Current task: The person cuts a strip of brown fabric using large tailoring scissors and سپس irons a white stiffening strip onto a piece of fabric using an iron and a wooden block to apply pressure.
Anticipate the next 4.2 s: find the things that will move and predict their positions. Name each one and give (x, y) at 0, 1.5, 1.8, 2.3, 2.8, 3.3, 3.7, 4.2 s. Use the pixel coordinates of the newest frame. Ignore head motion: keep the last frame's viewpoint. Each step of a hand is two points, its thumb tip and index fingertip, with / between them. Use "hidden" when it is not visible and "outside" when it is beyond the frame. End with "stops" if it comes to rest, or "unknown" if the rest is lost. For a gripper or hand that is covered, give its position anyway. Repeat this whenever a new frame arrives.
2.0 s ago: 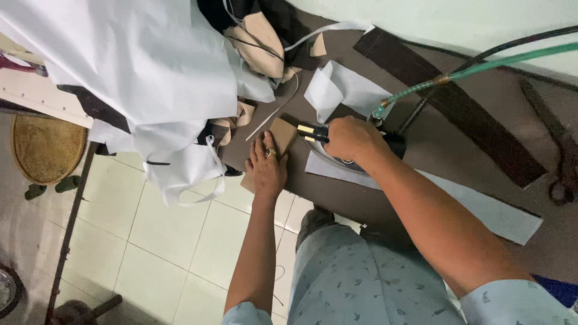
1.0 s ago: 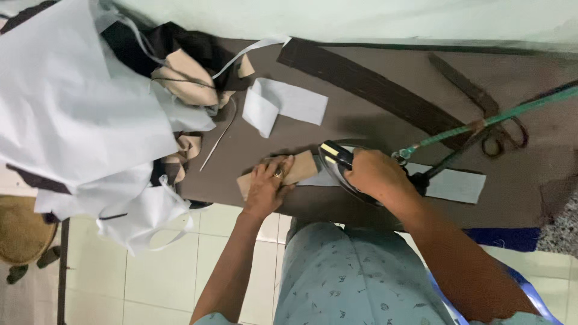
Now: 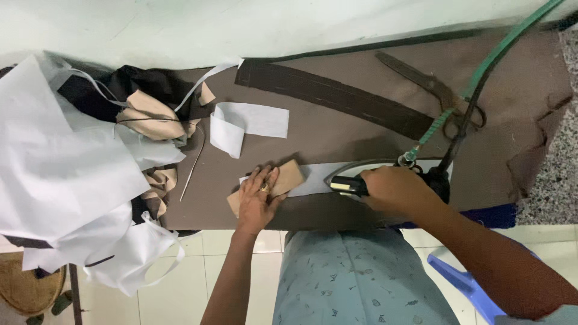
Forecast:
steam iron: (384, 184) (459, 192) (460, 192) (426, 185) (390, 180) stops
wooden block: (266, 188) (360, 179) (361, 179) (306, 175) (278, 179) stops
left hand: (284, 197)/(279, 169) (373, 195)/(383, 165) (376, 194)/(384, 165) (324, 182)/(318, 153) (298, 185)/(286, 158) stops
right hand: (363, 192)/(373, 190) (456, 174)/(469, 188) (455, 175)/(466, 194) (404, 189)/(414, 187) (370, 188)/(380, 183) (370, 187)/(378, 181) stops

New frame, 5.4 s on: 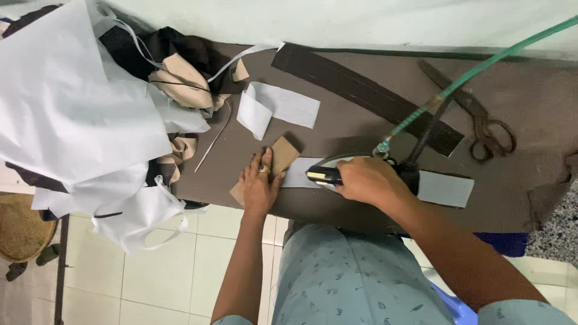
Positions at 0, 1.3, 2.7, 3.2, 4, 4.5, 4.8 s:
steam iron: (359, 176) (551, 198) hidden (561, 170) stops
wooden block: (266, 170) (343, 175) (294, 170) (220, 159) (211, 164) stops
brown fabric strip with white backing: (303, 172) (303, 172) (303, 172) (358, 177) (357, 179) (358, 181) (373, 167)
left hand: (284, 175)/(271, 148) (354, 191)/(365, 163) (309, 179)/(304, 152) (234, 165)/(215, 144) (312, 198)/(309, 175) (317, 200)/(309, 174) (304, 188)/(294, 162)
right hand: (340, 185)/(347, 177) (431, 185)/(450, 190) unknown

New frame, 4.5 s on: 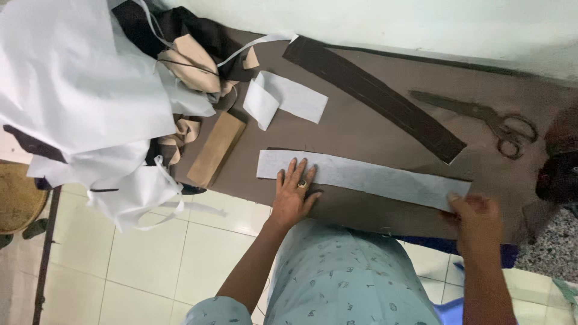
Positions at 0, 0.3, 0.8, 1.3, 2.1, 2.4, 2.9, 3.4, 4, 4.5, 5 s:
brown fabric strip with white backing: (364, 176) (382, 162) (355, 200) (342, 191) (364, 177) (349, 182) (348, 181) (280, 159) stops
white stiffening strip: (283, 97) (283, 97) (283, 97) (283, 97) (283, 97) (283, 97) (292, 104) (359, 163) (380, 163) (332, 173) (349, 179)
left hand: (319, 193)/(314, 167) (307, 180)/(299, 154) (259, 183)/(250, 178) (253, 173)/(243, 176) (244, 160)/(245, 165) (246, 154)/(249, 156) (295, 127)/(290, 125) (360, 193)/(357, 192) (377, 171)/(367, 165) (251, 129)/(233, 119) (248, 171)/(243, 159)
right hand: (454, 194)/(469, 193) (486, 174)/(497, 153) (476, 202)/(470, 203) (435, 197)/(447, 202) (483, 201)/(477, 198) (458, 208)/(450, 200) (449, 199)/(448, 189) (387, 190)/(390, 179) (368, 213)/(374, 190) (403, 223)/(397, 217) (427, 188)/(434, 189)

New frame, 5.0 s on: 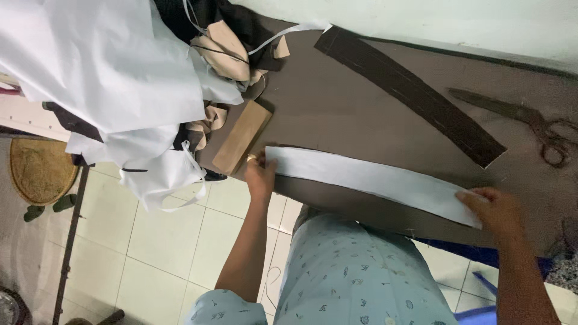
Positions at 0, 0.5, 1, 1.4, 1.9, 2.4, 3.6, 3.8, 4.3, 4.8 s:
steam iron: outside outside outside outside outside outside (478, 223) (433, 221) (320, 216) (250, 198)
white stiffening strip: (375, 179) (376, 177) (381, 179) (380, 179) (379, 179) (385, 180) (357, 173) stops
left hand: (273, 163)/(268, 151) (275, 159)/(269, 152) (276, 158)/(272, 154) (272, 160)/(270, 161) (381, 215)/(388, 182) (407, 226)/(417, 195) (365, 187)/(350, 158) (349, 181)/(329, 155) (300, 169)/(278, 149) (285, 188)/(258, 176)
right hand: (459, 194)/(466, 195) (473, 207)/(494, 199) (478, 210)/(501, 202) (477, 210)/(498, 205) (485, 209)/(508, 207) outside (466, 217)/(479, 203) (430, 211)/(437, 195) (354, 188)/(361, 171) (303, 176)/(310, 164)

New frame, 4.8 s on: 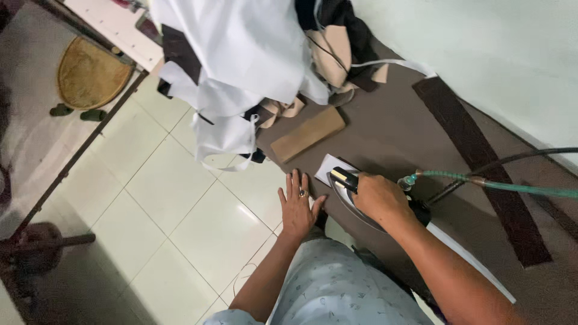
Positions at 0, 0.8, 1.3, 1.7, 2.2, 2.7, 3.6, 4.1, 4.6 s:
steam iron: (372, 197) (336, 178) (344, 169) (343, 168) (346, 169) (349, 167) (349, 167) (355, 164) (386, 158)
left hand: (325, 197)/(306, 175) (310, 192)/(296, 173) (315, 198)/(305, 176) (324, 203)/(310, 180) (328, 207)/(309, 181) (328, 206)/(310, 180) (328, 206)/(309, 180) (328, 207)/(309, 180) (322, 190)/(310, 168)
right hand: (356, 194)/(364, 187) (336, 176)/(348, 172) (336, 174)/(345, 169) (338, 172)/(345, 169) (333, 172)/(344, 169) (333, 172)/(343, 169) (334, 171)/(343, 171) (334, 171)/(341, 170) (339, 169)/(343, 177)

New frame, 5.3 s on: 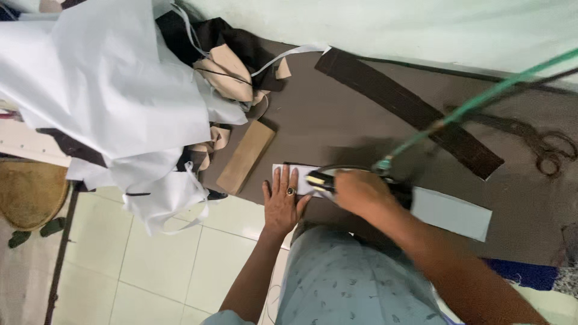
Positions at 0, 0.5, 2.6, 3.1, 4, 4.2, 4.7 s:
steam iron: (357, 187) (413, 201) (414, 201) (418, 202) (514, 249) (478, 233) (391, 183)
wooden block: (246, 156) (243, 156) (292, 181) (306, 180) (381, 193) (313, 172) (267, 168)
left hand: (310, 196)/(295, 170) (283, 175)/(269, 152) (273, 254)/(264, 237) (326, 200)/(332, 170) (399, 211)/(396, 178) (331, 188)/(323, 159) (286, 175)/(265, 154)
right hand: (336, 192)/(344, 191) (394, 205)/(400, 193) (392, 203)/(402, 198) (403, 202)/(407, 197) (505, 238)/(518, 245) (473, 228)/(481, 225) (371, 178)/(381, 184)

